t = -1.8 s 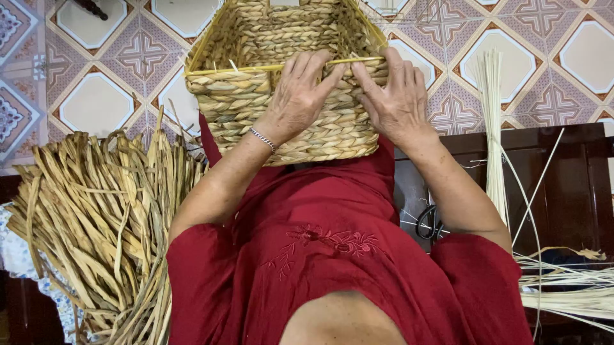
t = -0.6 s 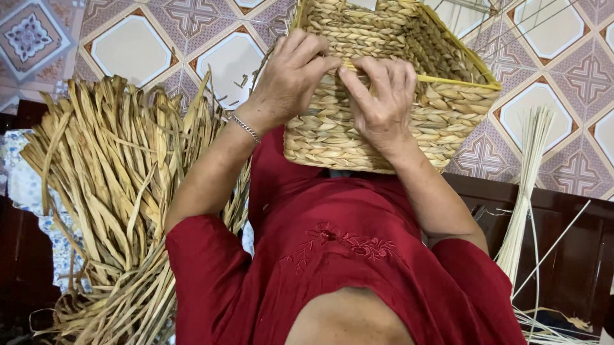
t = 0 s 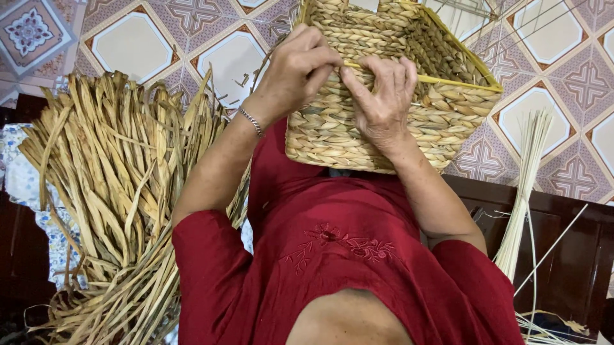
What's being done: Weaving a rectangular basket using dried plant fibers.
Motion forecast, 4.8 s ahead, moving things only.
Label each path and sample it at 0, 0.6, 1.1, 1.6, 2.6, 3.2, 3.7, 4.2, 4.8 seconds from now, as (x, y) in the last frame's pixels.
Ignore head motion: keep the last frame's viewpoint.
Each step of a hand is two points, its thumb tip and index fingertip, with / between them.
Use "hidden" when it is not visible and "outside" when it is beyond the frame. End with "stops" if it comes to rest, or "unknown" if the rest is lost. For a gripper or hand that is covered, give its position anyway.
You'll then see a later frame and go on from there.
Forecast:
rectangular woven basket: (384, 88) (391, 88) (389, 93) (357, 70) (368, 78) (367, 78) (357, 81) stops
left hand: (331, 61)/(338, 59) (305, 43)/(305, 21) (313, 29)/outside (357, 39)/(339, 42) (423, 68)/(432, 56) (444, 89)/(462, 75) (417, 96)/(442, 80) (409, 74)/(413, 58) (410, 76)/(426, 71)
right hand: (357, 82)/(343, 69) (381, 59)/(382, 72) (534, 1)/(534, 44) (509, 18)/(495, 41) (477, 92)/(489, 78) (462, 93)/(474, 82) (459, 93)/(467, 82) (461, 90)/(463, 83) (444, 98)/(436, 81)

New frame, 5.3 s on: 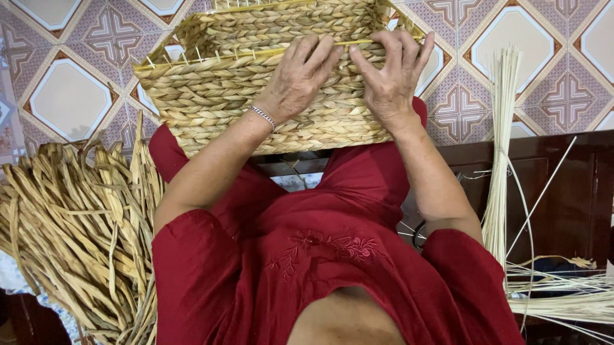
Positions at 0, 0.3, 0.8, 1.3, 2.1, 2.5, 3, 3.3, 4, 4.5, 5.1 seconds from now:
left hand: (327, 73)/(338, 46) (321, 65)/(332, 45) (306, 55)/(318, 50) (304, 58)/(314, 43) (297, 67)/(302, 50) (297, 62)/(300, 47) (300, 62)/(309, 39) (292, 62)/(300, 45) (276, 62)/(273, 47) (261, 60)/(263, 42) (251, 73)/(254, 54)
right hand: (371, 64)/(351, 51) (370, 66)/(354, 50) (354, 58)/(336, 48) (346, 46)/(330, 46) (351, 64)/(322, 51) (345, 60)/(316, 46) (337, 61)/(315, 51) (340, 59)/(318, 46) (326, 67)/(305, 50) (307, 62)/(292, 53) (275, 74)/(261, 63)

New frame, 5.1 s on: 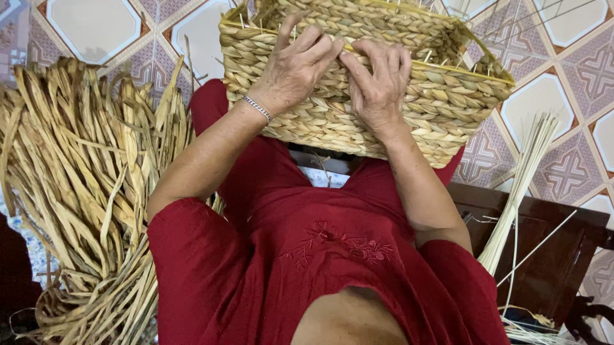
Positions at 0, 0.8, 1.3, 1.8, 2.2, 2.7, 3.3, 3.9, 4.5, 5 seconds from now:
rectangular woven basket: (357, 81) (359, 81) (366, 76) (371, 75) (367, 75) (373, 75) (366, 74) (334, 80) (360, 98) (376, 101)
left hand: (324, 60)/(336, 42) (312, 52)/(322, 41) (272, 33)/(263, 1) (276, 47)/(289, 25) (277, 59)/(287, 32) (302, 77)/(282, 36) (223, 81)/(219, 63) (241, 100)/(202, 54) (254, 134)/(235, 122) (432, 120)/(480, 110)
right hand: (350, 69)/(344, 54) (350, 62)/(338, 44) (348, 56)/(339, 40) (336, 55)/(333, 31) (336, 59)/(312, 38) (333, 50)/(326, 41) (360, 18)/(358, 20) outside (532, 62)/(537, 49) (463, 131)/(473, 122)

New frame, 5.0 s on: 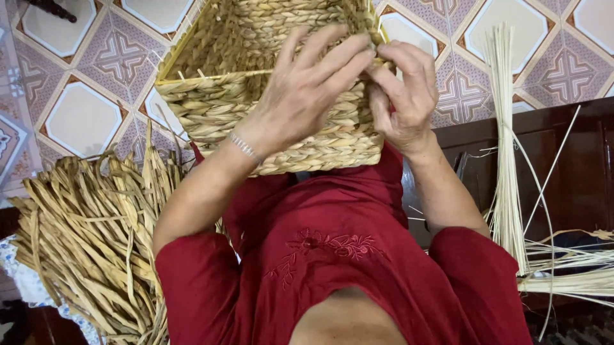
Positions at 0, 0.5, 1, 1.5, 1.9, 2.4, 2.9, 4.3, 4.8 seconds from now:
rectangular woven basket: (276, 86) (277, 87) (277, 86) (276, 89) (278, 89) (271, 87) (261, 85) (275, 84) (275, 81)
left hand: (335, 80)/(366, 52) (331, 83)/(335, 69) (317, 102)/(332, 67) (335, 109)/(335, 63) (217, 80)/(220, 64) (202, 79)/(191, 51) (181, 77)/(174, 79) (212, 83)/(207, 76) (203, 77)/(203, 70)
right hand: (377, 77)/(371, 65) (367, 82)/(360, 70) (360, 81)/(357, 70) (362, 81)/(356, 70) (349, 79)/(333, 74) (237, 96)/(210, 79) (243, 93)/(200, 86) (239, 92)/(229, 90) (244, 77)/(229, 58)

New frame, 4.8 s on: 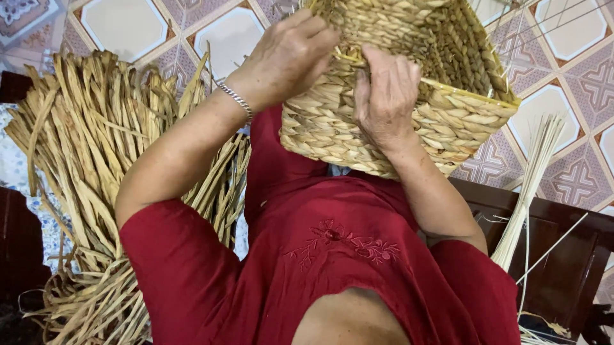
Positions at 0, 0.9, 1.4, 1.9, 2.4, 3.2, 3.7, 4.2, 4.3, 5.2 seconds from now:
rectangular woven basket: (393, 86) (449, 75) (390, 75) (380, 58) (385, 62) (384, 57) (370, 60) (375, 61) (375, 61) (373, 66)
left hand: (323, 49)/(330, 43) (265, 26)/(266, 6) (323, 6)/(308, 10) (370, 25)/(353, 27) (352, 31)/(336, 37) (470, 66)/(486, 53) (423, 68)/(451, 57) (413, 55)/(423, 23) (413, 57)/(418, 40) (396, 58)/(412, 28)
right hand: (365, 68)/(370, 45) outside/(481, 10) unknown

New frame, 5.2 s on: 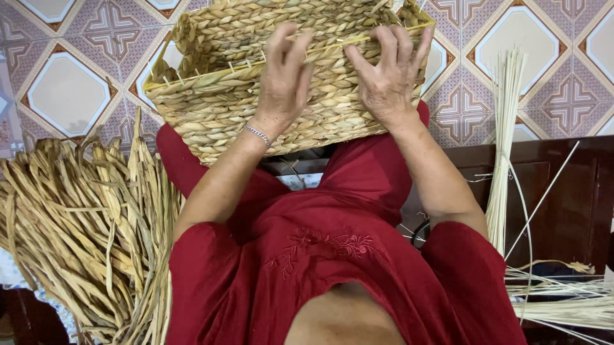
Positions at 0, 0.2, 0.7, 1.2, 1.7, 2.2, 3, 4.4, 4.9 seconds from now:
left hand: (308, 63)/(307, 33) (309, 54)/(305, 42) (312, 60)/(325, 41) (331, 93)/(324, 55) (307, 94)/(308, 78) (266, 68)/(270, 41) (238, 60)/(235, 47) (214, 100)/(207, 75) (235, 95)/(212, 71)
right hand: (368, 65)/(351, 52) (371, 61)/(350, 49) (362, 63)/(335, 46) (350, 68)/(334, 49) (352, 68)/(330, 51) (360, 56)/(338, 44) (297, 80)/(271, 63) (280, 75)/(250, 65) (276, 76)/(259, 64)

